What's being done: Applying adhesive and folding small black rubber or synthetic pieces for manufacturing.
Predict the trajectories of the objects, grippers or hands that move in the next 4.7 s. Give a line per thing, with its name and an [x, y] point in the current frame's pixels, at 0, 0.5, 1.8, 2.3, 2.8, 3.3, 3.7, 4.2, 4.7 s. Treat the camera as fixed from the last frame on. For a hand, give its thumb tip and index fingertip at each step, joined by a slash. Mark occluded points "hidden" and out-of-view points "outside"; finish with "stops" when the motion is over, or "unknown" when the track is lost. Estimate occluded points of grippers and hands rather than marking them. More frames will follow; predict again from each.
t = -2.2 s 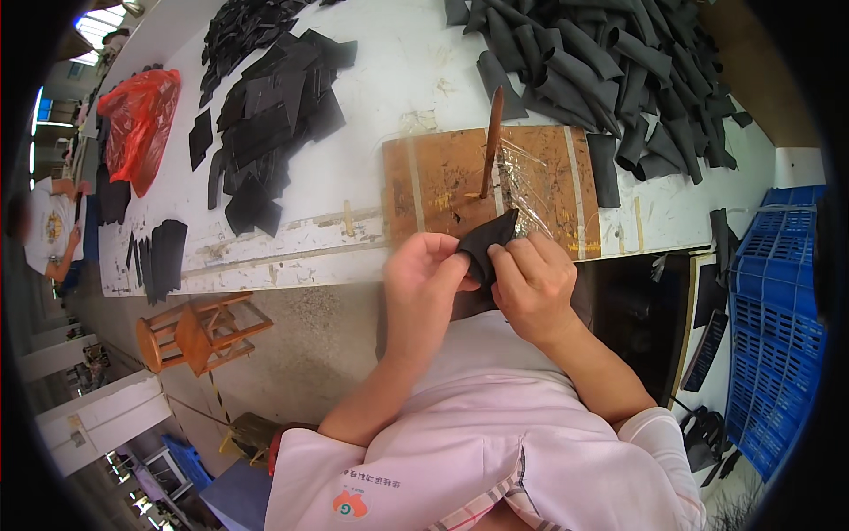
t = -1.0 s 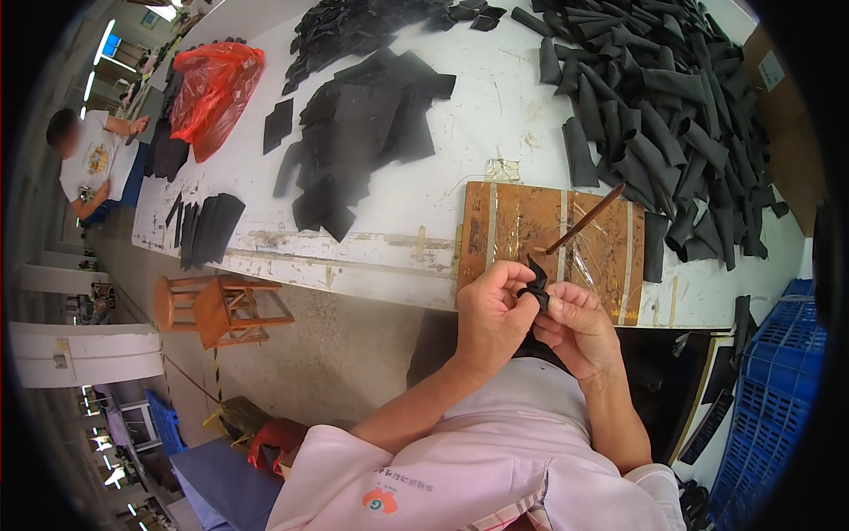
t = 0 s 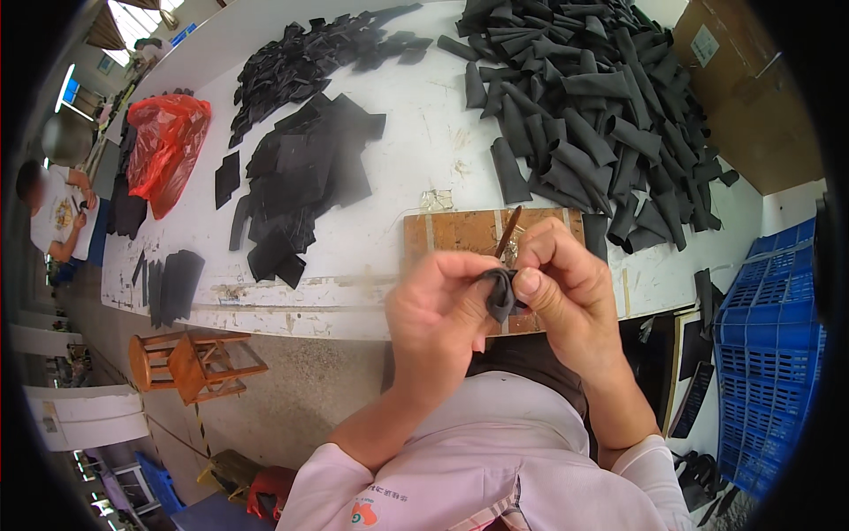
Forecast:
black fabric sleeve: [500, 293] [493, 226] [490, 249] [476, 235] [508, 233] [482, 236] [512, 218] hidden hidden
left hand: [483, 277]/[485, 257] [465, 213]/[484, 192] [466, 235]/[466, 211] [457, 242]/[463, 235] [523, 245]/[519, 236] [436, 213]/[451, 207] [464, 222]/[475, 217] [330, 213]/[317, 199] [353, 156]/[346, 154]
right hand: [516, 275]/[524, 282] [519, 200]/[515, 225] [500, 226]/[494, 247] [488, 279]/[508, 254] [493, 268]/[498, 259] [488, 266]/[509, 260] [529, 235]/[544, 249] [532, 233]/[536, 235] [530, 240]/[535, 246]

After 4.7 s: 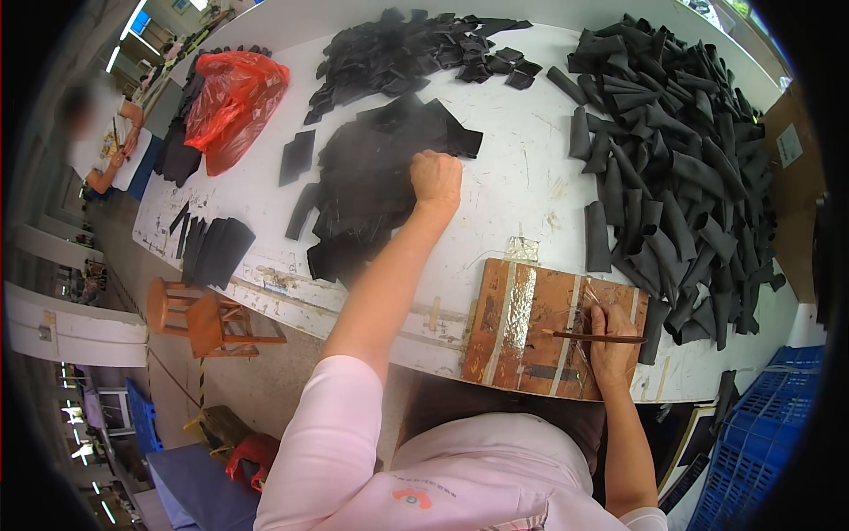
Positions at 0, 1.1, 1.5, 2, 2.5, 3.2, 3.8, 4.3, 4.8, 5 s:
black fabric sleeve: hidden [502, 159] [477, 144] [556, 394] [567, 416] [560, 447] [571, 385] [548, 389] [563, 436] [569, 411]
bunch of flat black fabric pieces: [414, 157] [524, 292] [513, 297] stops
left hand: [442, 170]/[435, 165] [508, 267]/[500, 248] [500, 170]/[494, 164] [517, 369]/[525, 357] [539, 397]/[544, 382] [540, 417]/[546, 410] [531, 392]/[533, 390] [528, 389]/[534, 373] [551, 438]/[571, 391] [561, 402]/[563, 384]
right hand: [599, 309]/[601, 315] [597, 307]/[598, 312] [593, 306]/[594, 311] [597, 353]/[601, 338] [569, 408]/[571, 403] [556, 430]/[563, 422] [544, 401]/[554, 392] [554, 397]/[549, 406] [581, 397]/[569, 405] [576, 397]/[578, 399]

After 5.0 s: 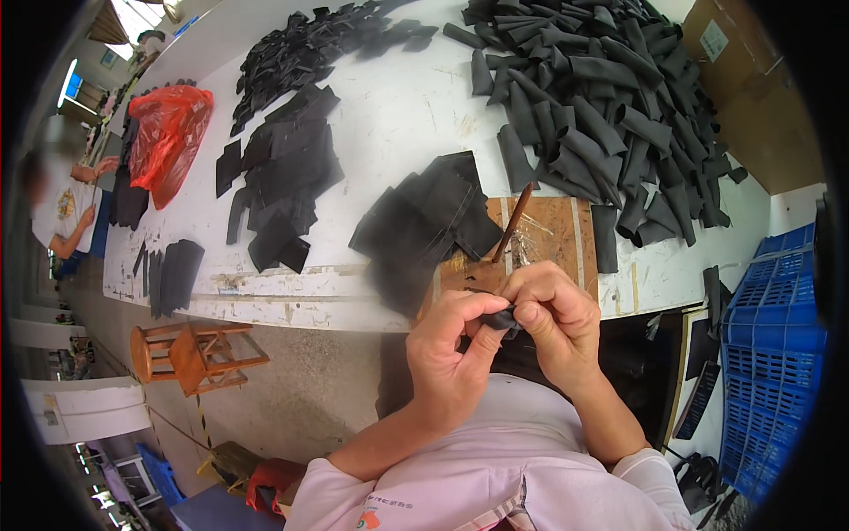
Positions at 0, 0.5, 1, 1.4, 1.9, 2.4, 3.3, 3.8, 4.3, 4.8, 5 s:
black fabric sleeve: [501, 319] [548, 260] [481, 191] [511, 219] [508, 214] [540, 218] hidden hidden hidden hidden hidden
black fabric sleeve: hidden hidden hidden hidden hidden hidden hidden hidden [499, 360] [502, 378] [489, 315]
left hand: [505, 322]/[501, 301] [477, 231]/[527, 175] [447, 192]/[462, 165] [497, 224]/[491, 186] [505, 223]/[500, 201] [539, 216]/[531, 191] [492, 262]/[481, 240] [448, 265]/[449, 263] [453, 349]/[460, 337] [481, 362]/[483, 349] [475, 338]/[475, 335]
right hand: [516, 309]/[521, 313] [557, 184]/[553, 223] [496, 183]/[510, 219] [508, 209]/[509, 231] [501, 252]/[525, 245] [509, 252]/[517, 246] [565, 188]/[544, 213] [524, 306]/[530, 305] [505, 359]/[512, 346] [505, 366]/[508, 353] [525, 318]/[539, 300]

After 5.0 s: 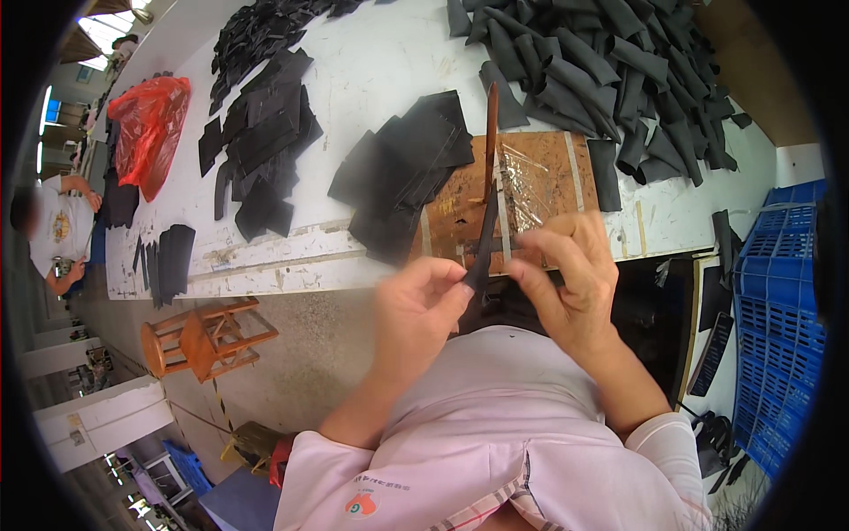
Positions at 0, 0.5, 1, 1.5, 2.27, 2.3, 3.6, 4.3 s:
black fabric sleeve: [480, 259] [460, 239] [485, 243] [490, 214] [499, 227] [499, 225] [492, 167] [473, 144]
left hand: [467, 285]/[467, 281] [462, 263]/[451, 243] [461, 263]/[453, 231] [465, 239]/[457, 222] [486, 227]/[480, 210] [478, 223]/[472, 207] [453, 158]/[455, 125] [455, 137]/[467, 128]
right hand: [519, 259]/[533, 237] [498, 258]/[499, 247] [500, 244]/[499, 259] [511, 254]/[514, 258] [513, 232]/[526, 225] [510, 234]/[525, 225] [488, 130]/[495, 163] [490, 170]/[512, 141]

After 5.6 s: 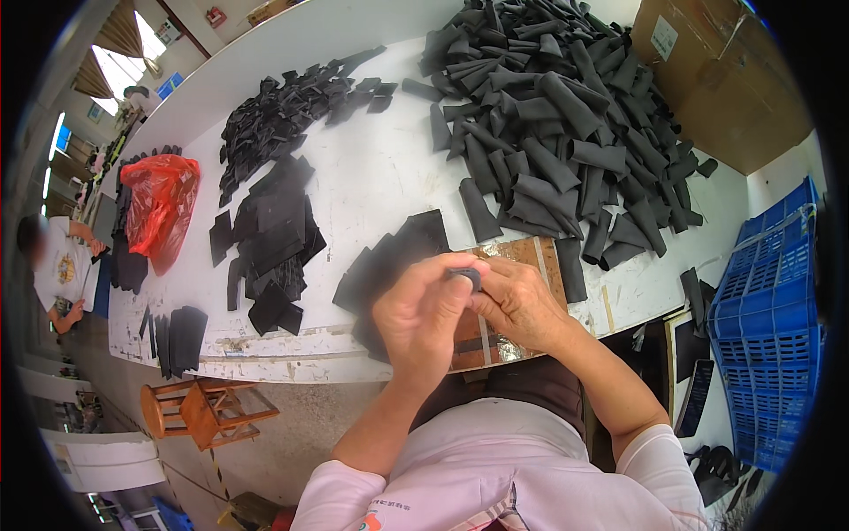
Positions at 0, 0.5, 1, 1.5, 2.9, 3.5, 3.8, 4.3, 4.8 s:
black fabric sleeve: [463, 277] [430, 288] [440, 290] [476, 278] [540, 109] [522, 156] stops
black fabric sleeve: hidden hidden hidden hidden hidden [428, 255] [449, 320] [469, 399] [483, 400]
left hand: [463, 281]/[469, 260] [378, 274]/[406, 261] [397, 275]/[419, 264] [487, 273]/[482, 268] [432, 257]/[424, 244] [419, 273]/[415, 272] [440, 338]/[441, 334] [456, 408]/[456, 398] [457, 385]/[464, 370]
right hand: [465, 303]/[476, 288] [458, 309]/[480, 297] [460, 314]/[481, 299] [461, 303]/[472, 295] [534, 137]/[510, 186] [492, 323]/[500, 328] [466, 361]/[483, 333] [482, 399]/[480, 369] [487, 393]/[491, 379]

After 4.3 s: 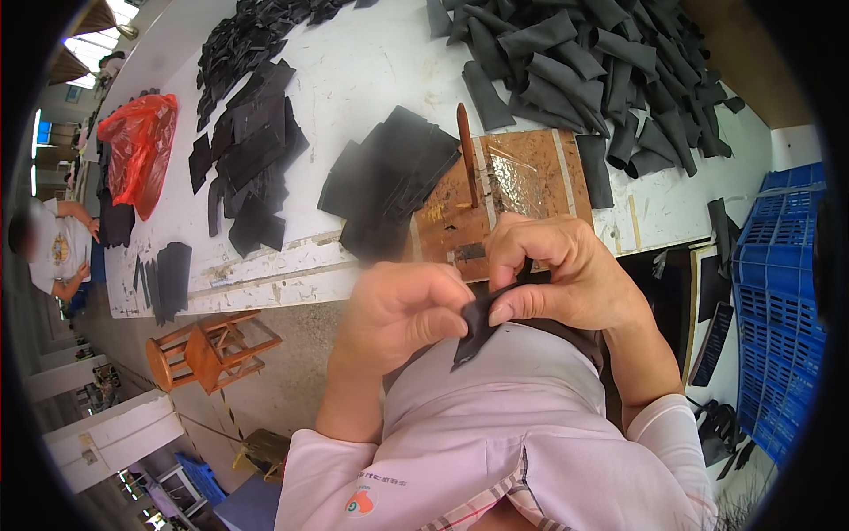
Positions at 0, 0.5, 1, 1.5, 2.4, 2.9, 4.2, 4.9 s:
black fabric sleeve: [480, 319] [498, 321] [483, 331] [465, 241] [483, 289] [474, 207] [478, 180] [457, 170]
left hand: [464, 332]/[463, 316] [464, 300]/[473, 280] [462, 327]/[463, 315] [457, 265]/[457, 265] [468, 322]/[468, 270] [469, 229]/[460, 216] [464, 174]/[437, 130] [438, 169]/[431, 171]
right hand: [497, 319]/[495, 278] [503, 311]/[508, 292] [488, 326]/[486, 286] [480, 273]/[484, 261] [494, 257]/[493, 266] [496, 222]/[511, 216] [459, 148]/[468, 168] [475, 203]/[495, 177]

